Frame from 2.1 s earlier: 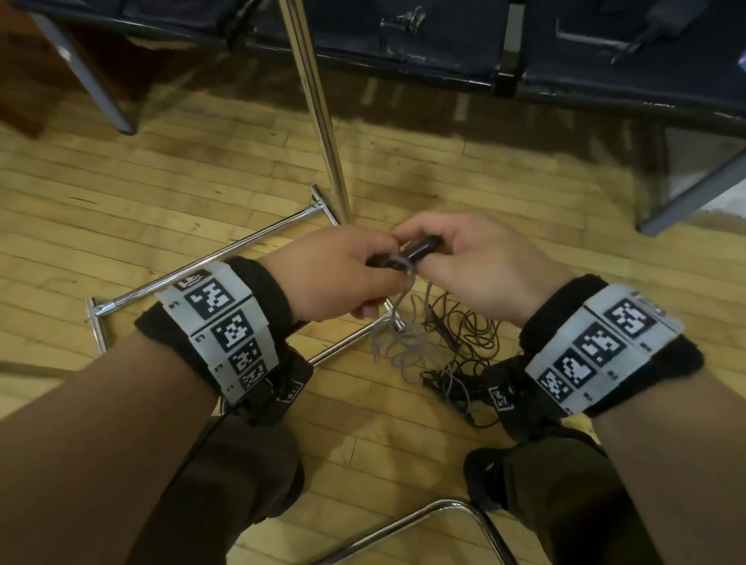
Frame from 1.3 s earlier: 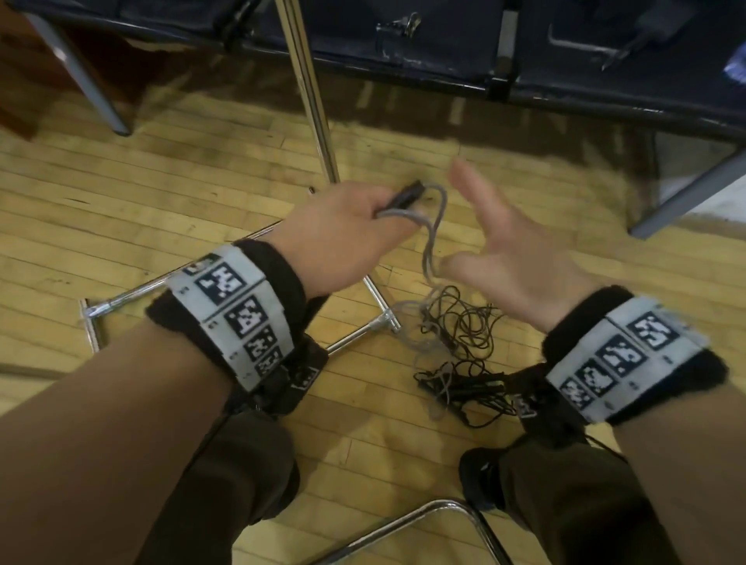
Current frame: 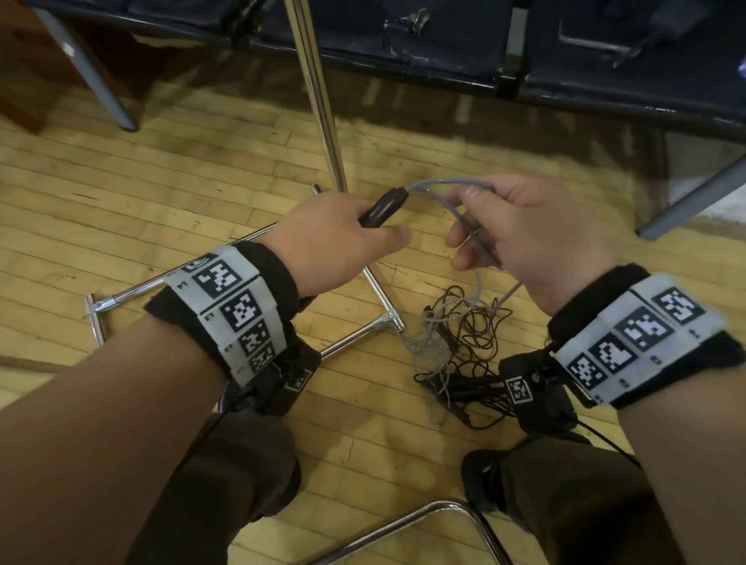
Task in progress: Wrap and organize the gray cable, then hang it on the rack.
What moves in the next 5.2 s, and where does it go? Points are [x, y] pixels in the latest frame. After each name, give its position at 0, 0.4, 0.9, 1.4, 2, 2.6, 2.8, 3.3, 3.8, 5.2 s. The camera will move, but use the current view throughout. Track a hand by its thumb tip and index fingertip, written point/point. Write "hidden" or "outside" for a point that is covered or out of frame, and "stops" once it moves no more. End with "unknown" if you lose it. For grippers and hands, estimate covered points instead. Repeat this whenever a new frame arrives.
gray jump rope with black handles: [387, 206] [400, 224] [338, 131] [397, 116] [441, 202] [403, 267] [408, 269] [422, 285] [410, 203] [439, 300]
left hand: [410, 229]/[366, 247] [420, 239]/[394, 261] [375, 139]/[374, 159] [430, 103]/[437, 137] [415, 176]/[399, 160] [401, 296]/[398, 269] [412, 295]/[407, 280] [422, 314]/[421, 295] [424, 245]/[420, 221] [472, 325]/[419, 325]
right hand: [466, 191]/[440, 208] [417, 231]/[404, 223] [390, 260]/[377, 270] [419, 214]/[397, 241] [481, 184]/[469, 212] [413, 242]/[417, 262] [415, 240]/[419, 259] [421, 256]/[442, 272] [440, 231]/[447, 260] [413, 254]/[432, 281]

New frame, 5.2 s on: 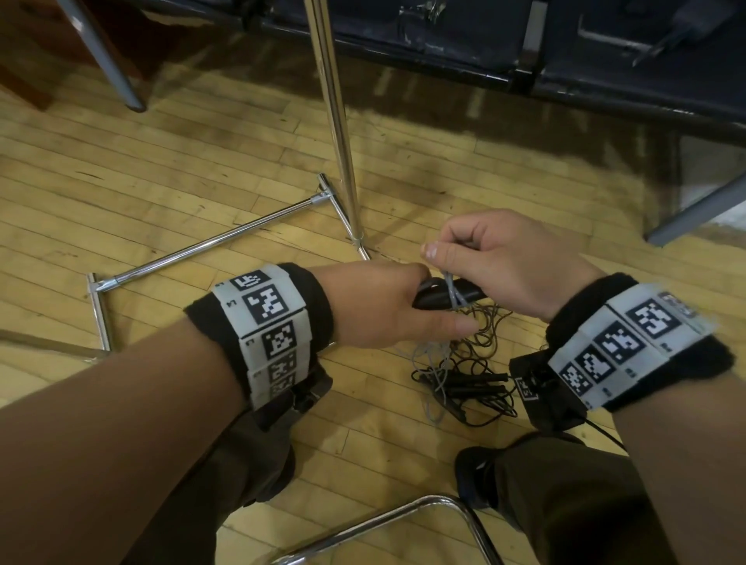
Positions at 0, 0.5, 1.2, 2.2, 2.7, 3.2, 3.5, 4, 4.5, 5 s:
gray jump rope with black handles: [443, 294] [454, 306] [371, 188] [380, 203] [472, 278] [386, 239] [425, 297] [456, 288] [419, 289] [417, 253]
left hand: [476, 320]/[422, 318] [469, 333]/[443, 319] [373, 215]/[360, 193] [367, 220]/[360, 214] [465, 302]/[450, 293] [364, 255]/[361, 255] [399, 300]/[394, 301] [440, 265]/[434, 257] [441, 236]/[439, 257] [462, 212]/[456, 221]
right hand: [420, 245]/[437, 274] [418, 253]/[437, 278] [396, 247]/[404, 287] [391, 266]/[408, 307] [469, 213]/[479, 246] [382, 289]/[395, 316] [409, 268]/[420, 277] [453, 250]/[451, 290] [426, 251]/[435, 294] [449, 275]/[444, 297]

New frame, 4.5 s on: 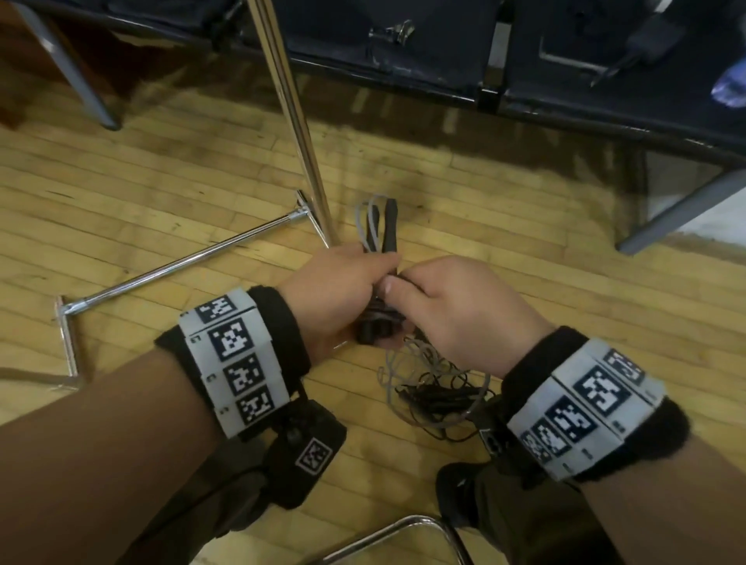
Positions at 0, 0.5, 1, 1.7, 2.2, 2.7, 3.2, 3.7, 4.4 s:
gray jump rope with black handles: [379, 312] [371, 279] [446, 372] [357, 276] [393, 351] [352, 263] [376, 327] [349, 267] [335, 284]
left hand: [401, 258]/[400, 279] [412, 238]/[408, 246] [419, 400]/[403, 377] [380, 243]/[379, 256] [372, 374]/[378, 344] [384, 214]/[378, 251] [369, 342]/[366, 333] [383, 215]/[379, 255] [363, 258]/[362, 260]
right hand: [382, 276]/[394, 318] [404, 299]/[401, 321] [421, 329]/[445, 358] [408, 309]/[410, 339] [376, 314]/[399, 326] [395, 305]/[396, 332] [383, 306]/[391, 317] [395, 304]/[397, 329] [386, 284]/[396, 309]

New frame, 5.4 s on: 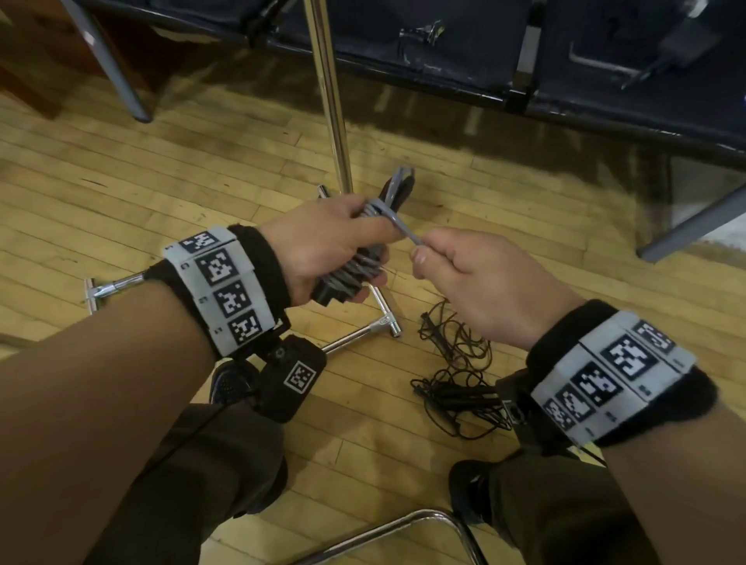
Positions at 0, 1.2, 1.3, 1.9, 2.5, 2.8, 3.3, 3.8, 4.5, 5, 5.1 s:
gray jump rope with black handles: [361, 261] [388, 272] [392, 264] [392, 303] [436, 314] [413, 285] [406, 254] [412, 254] [402, 292] [403, 281] [402, 280]
left hand: [400, 235]/[395, 231] [437, 233]/[431, 250] [430, 206]/[429, 251] [445, 281]/[431, 294] [444, 328]/[428, 317] [426, 296]/[403, 304] [425, 259]/[414, 256] [438, 269]/[420, 250] [435, 231]/[434, 244] [428, 219]/[434, 229] [430, 219]/[436, 238]
right hand: [414, 249]/[416, 275] [440, 257]/[437, 277] [444, 250]/[442, 264] [459, 283]/[421, 266] [453, 258]/[434, 253] [429, 243]/[423, 243] [425, 258]/[426, 252] [431, 255]/[433, 229] [442, 251]/[429, 224] [457, 223]/[445, 191] [457, 224]/[444, 193]

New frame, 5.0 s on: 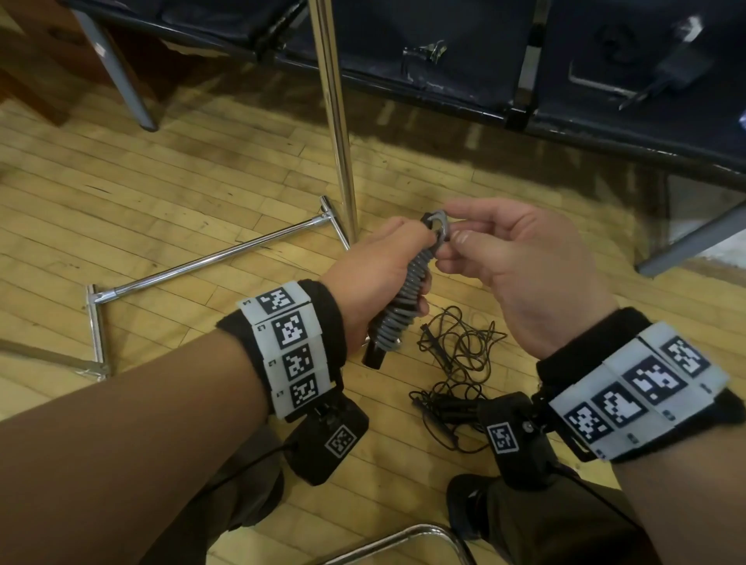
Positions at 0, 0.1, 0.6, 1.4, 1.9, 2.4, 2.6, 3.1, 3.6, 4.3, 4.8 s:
gray jump rope with black handles: [404, 296] [403, 296] [398, 295] [413, 301] [408, 256] [419, 265] [422, 276] [424, 276] [409, 230] hidden hidden
left hand: [429, 236]/[435, 246] [432, 237]/[437, 254] [433, 236]/[442, 270] [447, 230]/[461, 278] [444, 277]/[439, 245] [432, 290]/[429, 256] [411, 289]/[417, 266] [434, 315]/[425, 266] [453, 271]/[430, 220] unknown
right hand: [458, 241]/[447, 209] [458, 242]/[446, 212] [455, 239]/[449, 213] [455, 245]/[449, 200] [463, 248]/[448, 210] [479, 237]/[461, 221] [486, 255]/[480, 236] [445, 243]/[449, 238] [440, 200]/[427, 189] unknown

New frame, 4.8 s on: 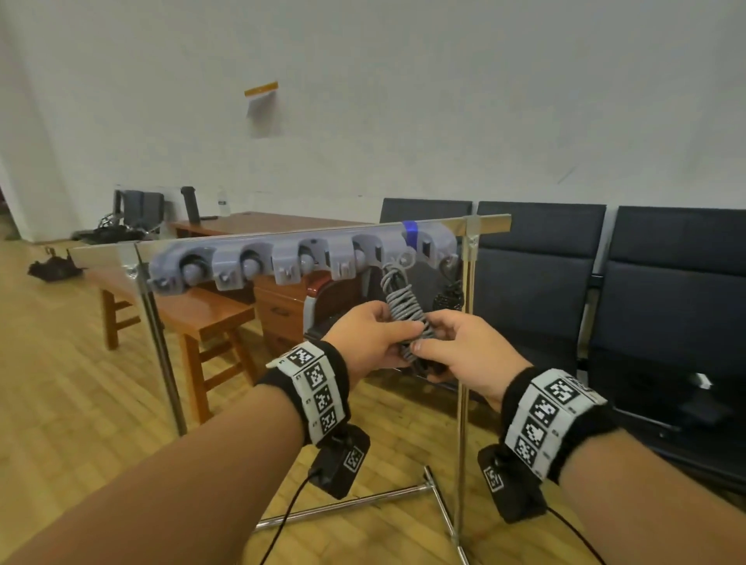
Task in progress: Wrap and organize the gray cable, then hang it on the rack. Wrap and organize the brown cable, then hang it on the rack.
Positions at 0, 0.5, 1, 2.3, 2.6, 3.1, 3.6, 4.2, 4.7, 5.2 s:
gray jump rope with black handles: [404, 305] [399, 325] stops
brown jump rope with dark handles: outside outside outside outside outside [450, 476] [426, 431] [441, 513] [498, 499] [555, 550]
left hand: [421, 327]/[413, 320] [422, 403]/[406, 398] outside outside outside [452, 431]/[449, 442] [390, 395]/[390, 368] [408, 517]/[395, 525] [503, 464]/[504, 459] [533, 560]/[544, 511]
right hand: [412, 343]/[406, 324] [432, 382]/[436, 352] [624, 547]/[619, 544] outside outside [453, 513]/[427, 495] [408, 441]/[421, 458] [461, 535]/[471, 546] [503, 553]/[484, 500] outside

